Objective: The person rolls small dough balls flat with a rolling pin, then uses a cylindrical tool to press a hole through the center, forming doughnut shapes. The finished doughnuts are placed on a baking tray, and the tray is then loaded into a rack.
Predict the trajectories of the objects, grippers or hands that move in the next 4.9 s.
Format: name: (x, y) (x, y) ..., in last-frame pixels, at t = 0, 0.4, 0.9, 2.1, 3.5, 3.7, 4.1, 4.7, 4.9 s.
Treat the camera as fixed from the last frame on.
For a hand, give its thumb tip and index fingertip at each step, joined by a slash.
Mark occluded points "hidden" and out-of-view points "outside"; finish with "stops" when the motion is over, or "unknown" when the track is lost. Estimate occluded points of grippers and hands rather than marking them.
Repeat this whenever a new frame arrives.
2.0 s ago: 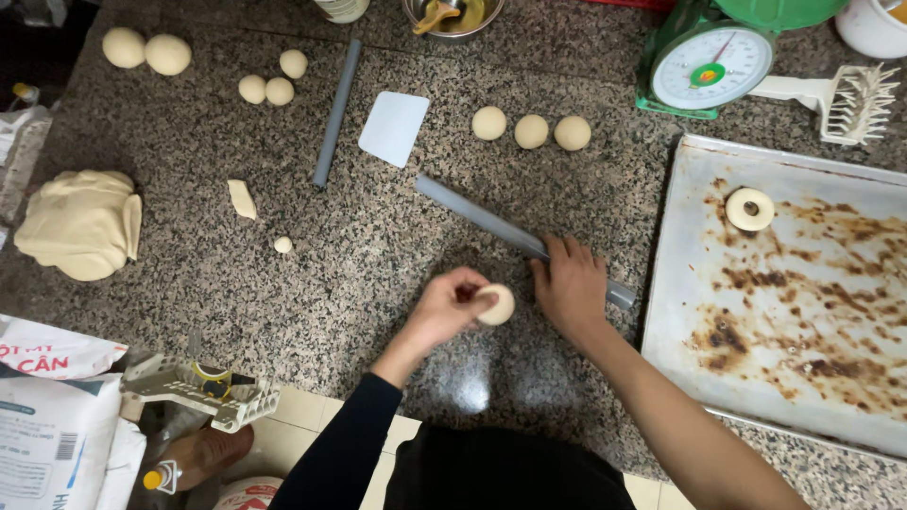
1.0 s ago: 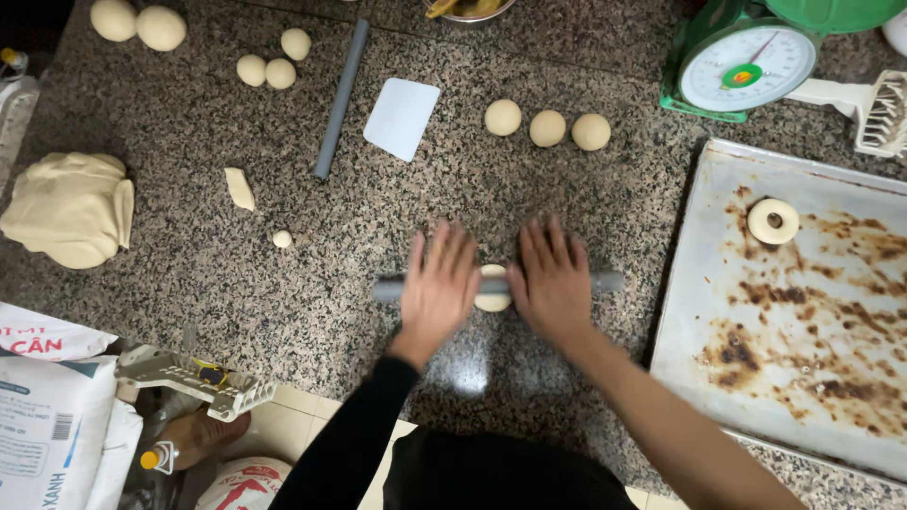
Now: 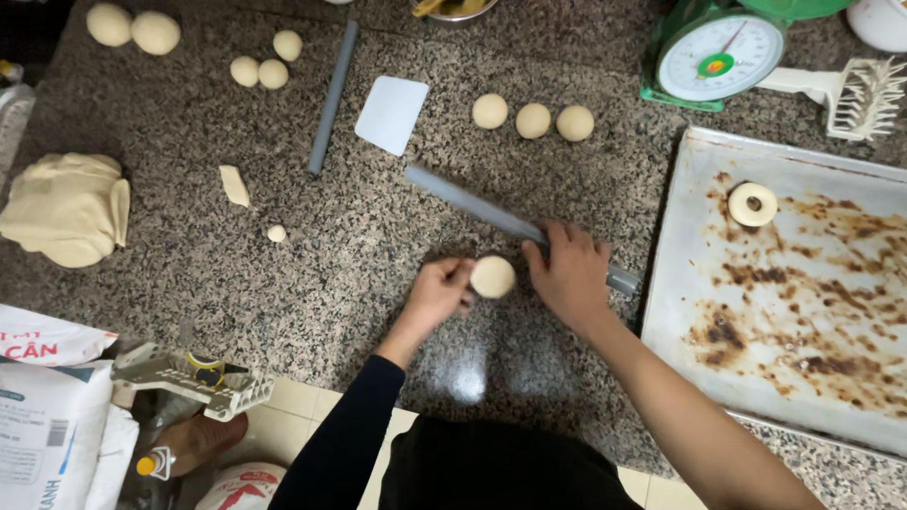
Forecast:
long grey pipe used as a rolling pin: (523, 228) (498, 284) (501, 293) (502, 298) (505, 288) (507, 285) (502, 285) (511, 262) (517, 265)
left hand: (471, 269)/(470, 260) (477, 279)/(463, 245) (478, 304)/(480, 267) (476, 303)/(469, 265) (486, 276)/(473, 235) (486, 265)/(475, 230) (418, 252)/(383, 226) (518, 244)/(498, 285) (536, 234)/(513, 283)
right hand: (532, 248)/(543, 229) (518, 277)/(528, 248) (520, 297)/(531, 262) (527, 302)/(530, 277) (532, 270)/(543, 235) (531, 263)/(546, 226) (531, 315)/(543, 290) (436, 264)/(466, 273) (451, 266)/(482, 282)

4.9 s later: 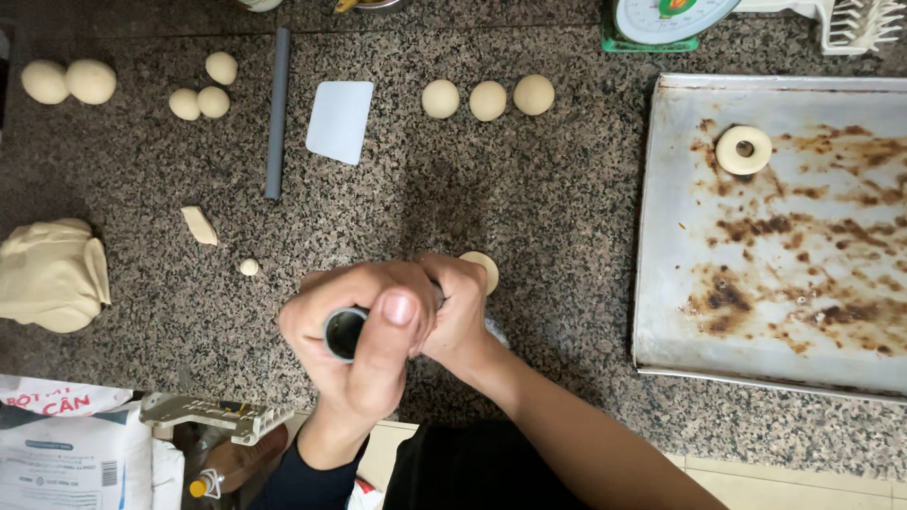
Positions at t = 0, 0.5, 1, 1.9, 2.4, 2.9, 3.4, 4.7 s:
long grey pipe used as a rolling pin: (425, 297) (434, 298) (435, 282) (437, 277) (591, 92) (508, 233) (511, 217) (511, 217)
left hand: (400, 290)/(404, 333) (423, 287)/(424, 327) (414, 307)/(434, 329) (445, 229)/(459, 259) (459, 258)/(457, 249) (456, 271)/(459, 264) (255, 259)/(246, 254) (470, 294)/(468, 276)
right hand: (379, 293)/(421, 299) (391, 292)/(431, 296) (397, 281)/(429, 294) (400, 269)/(408, 262) (513, 155)/(518, 180) (519, 251)/(513, 215) (471, 260)/(470, 234) (485, 293)/(481, 276)

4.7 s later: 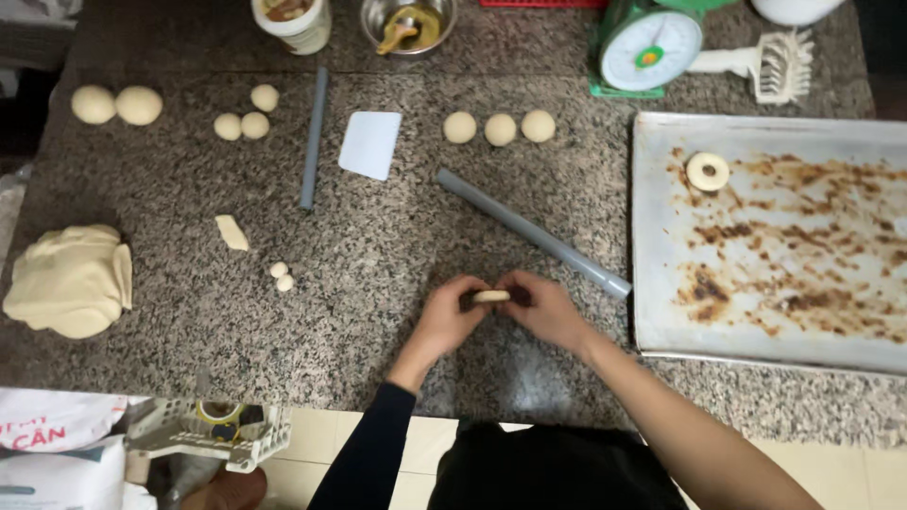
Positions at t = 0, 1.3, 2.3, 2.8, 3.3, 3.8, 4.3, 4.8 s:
small round piece of dough: (492, 296) (693, 312) stops
small round piece of dough: (228, 126) (228, 126) (228, 126) (228, 126) (244, 132) (254, 171) (371, 250) (422, 275)
left hand: (489, 307)/(486, 292) (680, 314)/(670, 297) (543, 305)/(528, 272) (232, 167)/(215, 143) (254, 149)/(252, 113) (239, 163)/(247, 151) (353, 203)/(366, 230) (382, 249)/(434, 243)
right hand: (502, 306)/(498, 291) (716, 322)/(714, 295) (618, 261)/(611, 236) (335, 181)/(331, 153) (346, 162)/(347, 138) (384, 189)/(384, 170) (447, 230)/(442, 211) (510, 234)/(506, 216)

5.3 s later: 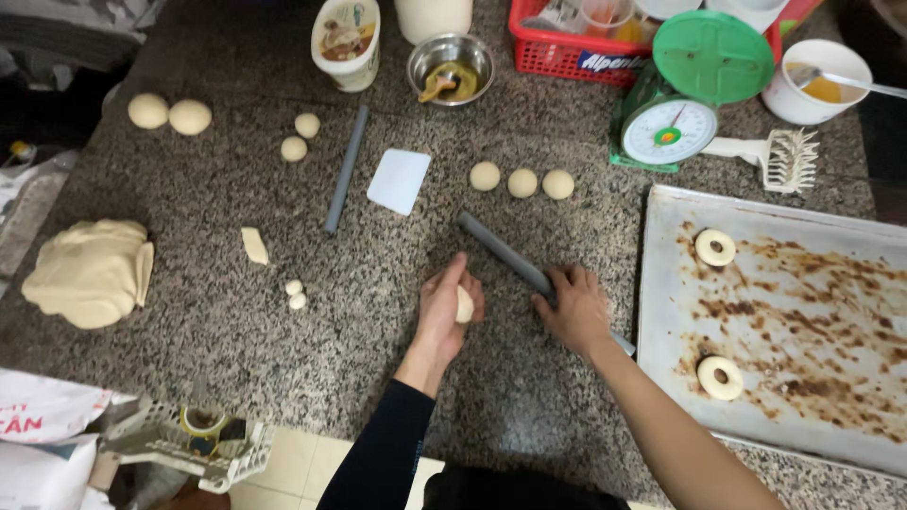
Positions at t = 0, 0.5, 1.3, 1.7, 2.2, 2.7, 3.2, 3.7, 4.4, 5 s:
long grey pipe used as a rolling pin: (544, 285) (543, 290) (540, 290) (537, 290) (539, 278) (556, 239) (539, 251) (504, 344) (505, 354) (524, 284)
small round piece of dough: (461, 303) (461, 302) (465, 311) (459, 310) (499, 322) (500, 324) (501, 326) (502, 328) (502, 328) (511, 341)
left hand: (463, 255)/(467, 280) (452, 259)/(465, 282) (434, 262)/(462, 295) (439, 279)/(470, 291) (511, 333)/(501, 302) (536, 291)/(511, 257) (541, 294)/(520, 259) (485, 347)/(473, 324) (487, 362)/(486, 329) (516, 339)/(507, 336)
right hand: (537, 298)/(550, 268) (533, 301)/(544, 267) (533, 302)/(545, 270) (535, 306)/(547, 269) (542, 293)/(550, 272) (558, 273)/(577, 253) (551, 266)/(560, 261) (521, 345)/(523, 316) (537, 356)/(530, 325) (544, 304)/(551, 279)

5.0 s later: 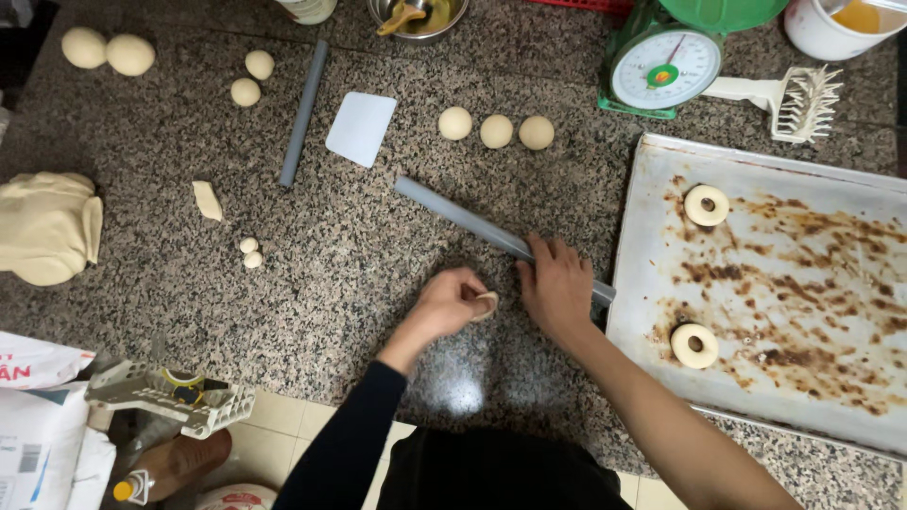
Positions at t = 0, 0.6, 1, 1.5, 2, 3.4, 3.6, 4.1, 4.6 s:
long grey pipe used as a rolling pin: (505, 239) (465, 300) (469, 274) (499, 258) (507, 236) (507, 231) (505, 235) (492, 258) (477, 273)
small round piece of dough: (483, 305) (465, 288) (465, 288) (472, 289) (478, 298) (478, 288) stops
left hand: (490, 302)/(483, 297) (444, 308)/(436, 273) (450, 241)/(436, 205) (450, 287)/(456, 258) (475, 289)/(474, 285) (468, 281)/(463, 251) (482, 292)/(475, 280) (445, 282)/(438, 260) (454, 236)/(434, 196)
right hand: (523, 265)/(533, 236) (487, 301)/(491, 272) (491, 241)/(507, 205) (519, 278)/(527, 256) (527, 259)/(536, 238) (529, 259)/(535, 234) (529, 259)/(535, 233) (510, 275)/(518, 252) (501, 233)/(513, 199)

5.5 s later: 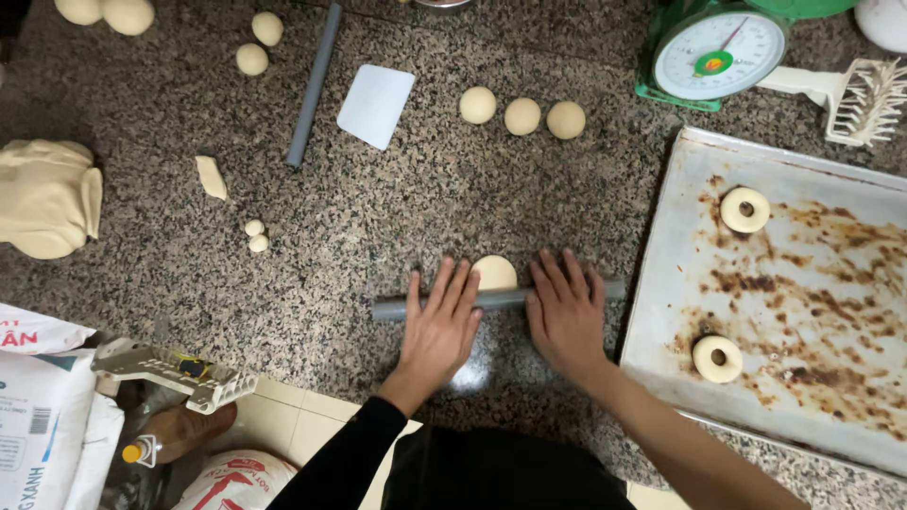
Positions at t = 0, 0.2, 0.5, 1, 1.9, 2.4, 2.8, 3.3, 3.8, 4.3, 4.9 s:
long grey pipe used as a rolling pin: (497, 299) (495, 272) (496, 303) (422, 291) (490, 291) (494, 290) (498, 285) (494, 277) (496, 281) (611, 198) (534, 217)
small round piece of dough: (493, 278) (493, 278) (493, 278) (493, 278) (493, 278) (493, 278) (493, 278) (493, 278) (493, 278) (493, 278) (492, 256)
left hand: (480, 299)/(468, 259) (473, 245)/(456, 203) (468, 309)/(464, 274) (245, 217)/(291, 261) (509, 271)/(485, 318) (516, 264)/(487, 315) (517, 274)/(502, 317) (510, 268)/(494, 307) (527, 252)/(526, 293) (541, 249)/(512, 213) (478, 262)/(486, 251)
right hand: (531, 287)/(538, 256) (526, 241)/(539, 203) (525, 310)/(530, 272) (374, 310)/(398, 278) (429, 280)/(461, 293) (430, 279)/(461, 291) (434, 285)/(462, 295) (440, 268)/(473, 293) (456, 279)/(457, 266) (556, 194)/(547, 203) (534, 238)/(541, 202)

